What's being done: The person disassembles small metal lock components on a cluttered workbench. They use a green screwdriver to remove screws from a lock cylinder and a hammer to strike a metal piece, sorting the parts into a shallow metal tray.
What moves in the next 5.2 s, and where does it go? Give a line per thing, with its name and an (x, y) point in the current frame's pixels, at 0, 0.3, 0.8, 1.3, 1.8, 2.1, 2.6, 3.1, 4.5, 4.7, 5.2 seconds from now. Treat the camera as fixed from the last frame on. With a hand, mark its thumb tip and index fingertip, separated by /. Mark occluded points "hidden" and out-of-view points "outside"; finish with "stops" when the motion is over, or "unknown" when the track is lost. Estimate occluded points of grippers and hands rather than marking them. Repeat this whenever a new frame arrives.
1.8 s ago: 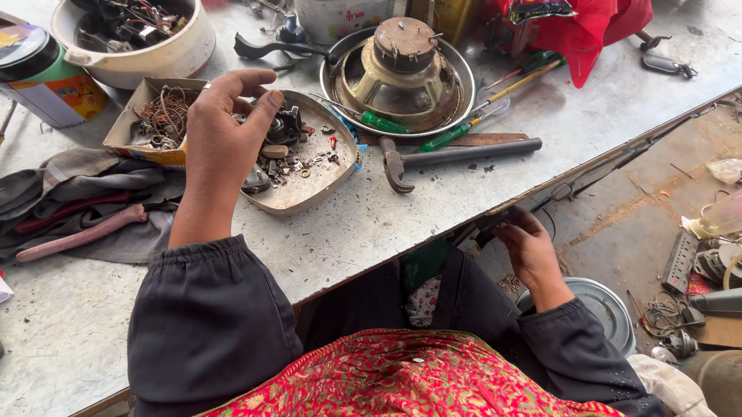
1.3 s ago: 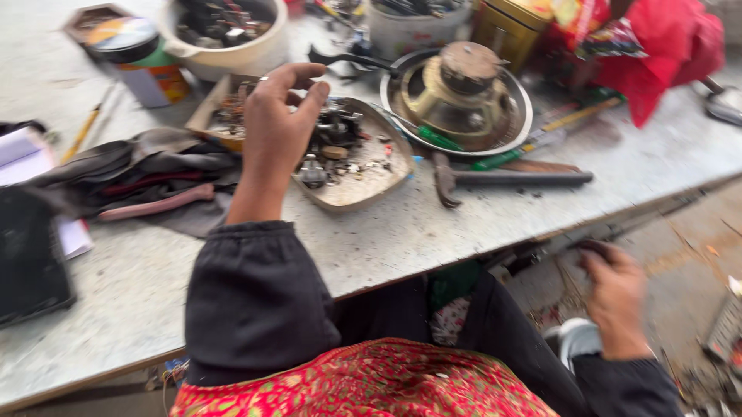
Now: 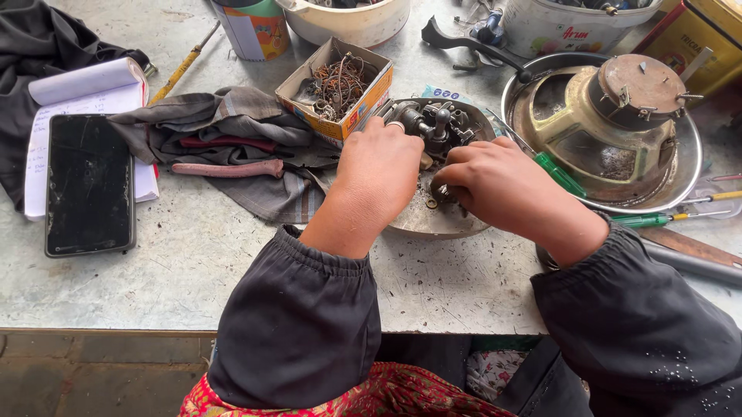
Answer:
shallow metal tray of small parts: (431, 168) (432, 170) (430, 171) (434, 174) (434, 174) (433, 172) (434, 172) (435, 171) (417, 173) stops
dark round magnet: (444, 191) (458, 194) (436, 195) (471, 151) (444, 179) (430, 193) (413, 178) (446, 193) outside outside (624, 338)
left hand: (404, 162)/(406, 159) (401, 164)/(406, 163) (408, 143)/(413, 144) (419, 131)/(420, 120) (409, 125)/(406, 114) (396, 166)/(396, 156) (394, 162)/(397, 160) (399, 167)/(404, 163) (443, 206)/(440, 190) (444, 205)/(442, 191) (441, 208)/(442, 198)
right hand: (456, 194)/(442, 184) (461, 196)/(448, 186) (444, 200)/(433, 186) (460, 154)/(453, 145) (428, 182)/(415, 176) (445, 193)/(417, 188) (445, 199)/(405, 188) (445, 200)/(430, 189) outside outside (649, 345)/(645, 331)

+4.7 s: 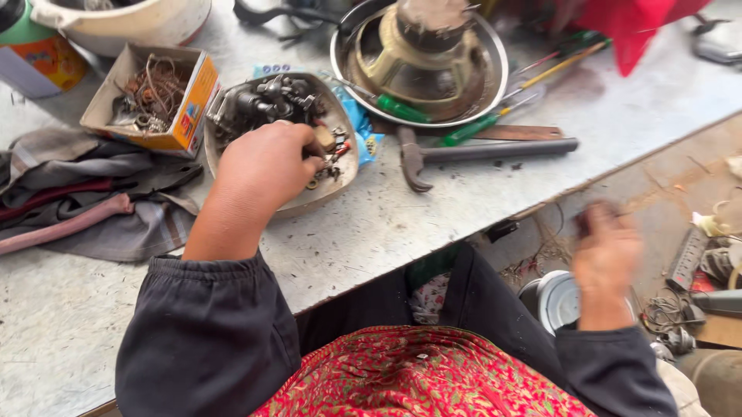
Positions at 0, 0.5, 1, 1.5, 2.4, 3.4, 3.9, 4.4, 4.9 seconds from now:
dark round magnet: (594, 218) (508, 227) (513, 221) (614, 200) (560, 42) (507, 223) (503, 222) stops
right hand: (597, 205)/(602, 206) (524, 225)/(519, 215) (531, 215)/(531, 202) (611, 184)/(620, 179) (537, 53)/(544, 51) (520, 219)/(517, 211) (519, 213)/(514, 210) (519, 214)/(512, 207) (512, 220)/(503, 212)

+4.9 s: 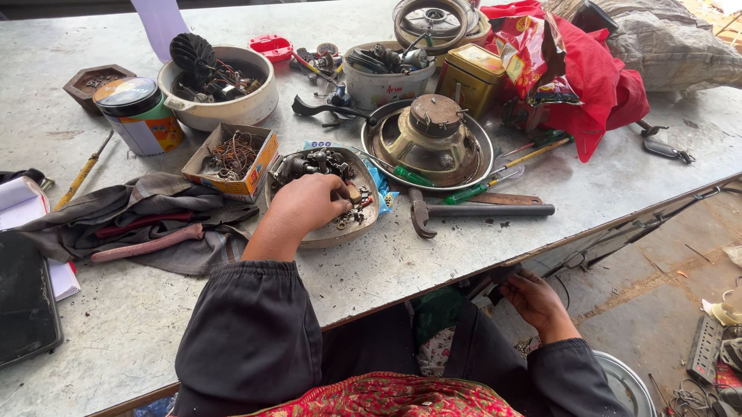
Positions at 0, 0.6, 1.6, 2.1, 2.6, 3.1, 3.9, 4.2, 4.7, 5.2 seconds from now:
left hand: (347, 208)/(344, 198) (348, 208)/(344, 196) (341, 157)/(344, 157) (208, 155)/(201, 153) (229, 153)/(217, 154) (239, 125)/(233, 123) (305, 137)/(300, 127) (345, 180)/(345, 172) (356, 210)/(355, 200) (339, 212)/(339, 202)
right hand: (514, 273)/(505, 266) (518, 275)/(513, 269) (397, 155)/(403, 136) (461, 127)/(466, 123) (573, 215)/(575, 219) (521, 278)/(519, 276) (571, 206)/(572, 213) (581, 234)/(585, 237) (523, 273)/(519, 266) (459, 216)/(460, 206)

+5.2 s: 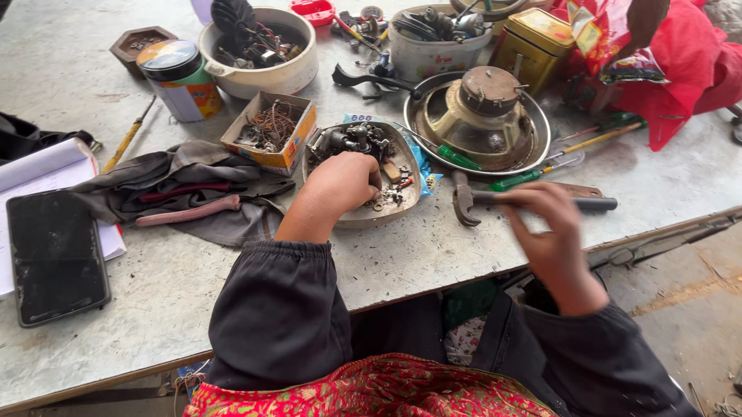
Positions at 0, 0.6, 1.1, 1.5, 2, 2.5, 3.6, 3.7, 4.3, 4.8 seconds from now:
left hand: (374, 195)/(375, 185) (422, 185)/(425, 181) (389, 188)/(393, 181) (396, 189)/(395, 185) (398, 187)/(394, 182) (400, 189)/(396, 180) (399, 144)/(397, 136) (392, 134)/(390, 127) (403, 130)/(403, 126) (406, 131)/(405, 125)
right hand: (507, 208)/(509, 198) (433, 191)/(435, 181) (624, 283)/(627, 277) (565, 278)/(562, 273) (558, 275)/(554, 269) (641, 251)/(641, 251) (413, 145)/(413, 134) (410, 134)/(408, 126) (417, 130)/(415, 121) (412, 134)/(414, 124)

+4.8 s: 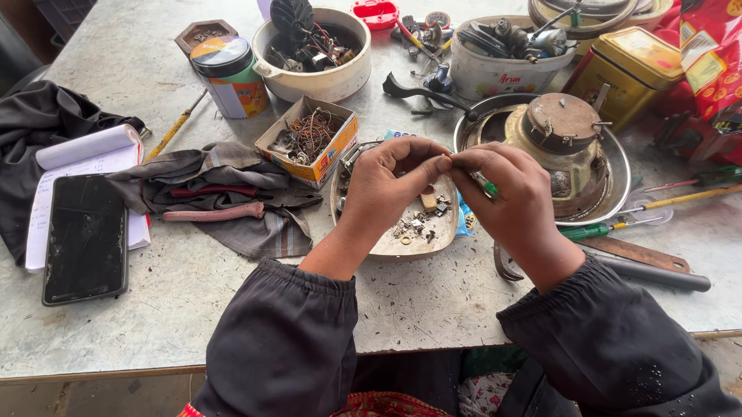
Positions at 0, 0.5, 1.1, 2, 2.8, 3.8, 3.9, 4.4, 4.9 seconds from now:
small wire piece with red tip: (450, 158) (463, 162) (461, 157) (447, 171) (456, 165) (453, 182) (453, 182) (451, 168) (451, 171)
left hand: (446, 164)/(447, 155) (453, 169)/(456, 154) (451, 164)/(455, 149) (413, 136)/(424, 122) (441, 183)/(452, 159) (446, 192)/(442, 184) (447, 192)/(441, 185) (445, 177)/(450, 163) (448, 182)/(441, 172)
right hand: (452, 169)/(456, 158) (463, 173)/(466, 156) (465, 166)/(466, 147) (454, 178)/(442, 185) (455, 173)/(446, 170) (459, 179)/(455, 186) (460, 178)/(457, 185) (461, 167)/(454, 174) (455, 174)/(449, 176)

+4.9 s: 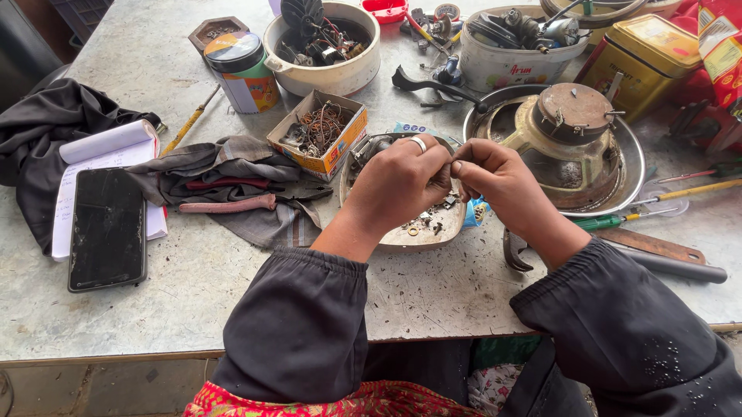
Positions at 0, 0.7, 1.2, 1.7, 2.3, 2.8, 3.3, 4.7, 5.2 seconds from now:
claw hammer with dark handle: (620, 255) (620, 255) (620, 255) (620, 255) (570, 242) (568, 283) (555, 281) (453, 257) (453, 257)
small wire piece with red tip: (452, 163) (452, 160) (450, 159) (457, 149) (481, 267) (478, 264) (475, 265) hidden hidden
left hand: (449, 174)/(442, 164) (413, 132)/(418, 126) (442, 152)/(445, 146) (454, 160)/(457, 146) (470, 267)/(471, 264) (467, 259)/(468, 260) (475, 226)/(491, 224) unknown
right hand: (457, 166)/(452, 169) (461, 171)/(461, 164) (457, 165)/(464, 155) (459, 166)/(466, 153) (566, 254)/(567, 222) (585, 319)/(593, 267) (578, 316)/(577, 268) (529, 329)/(509, 304) outside

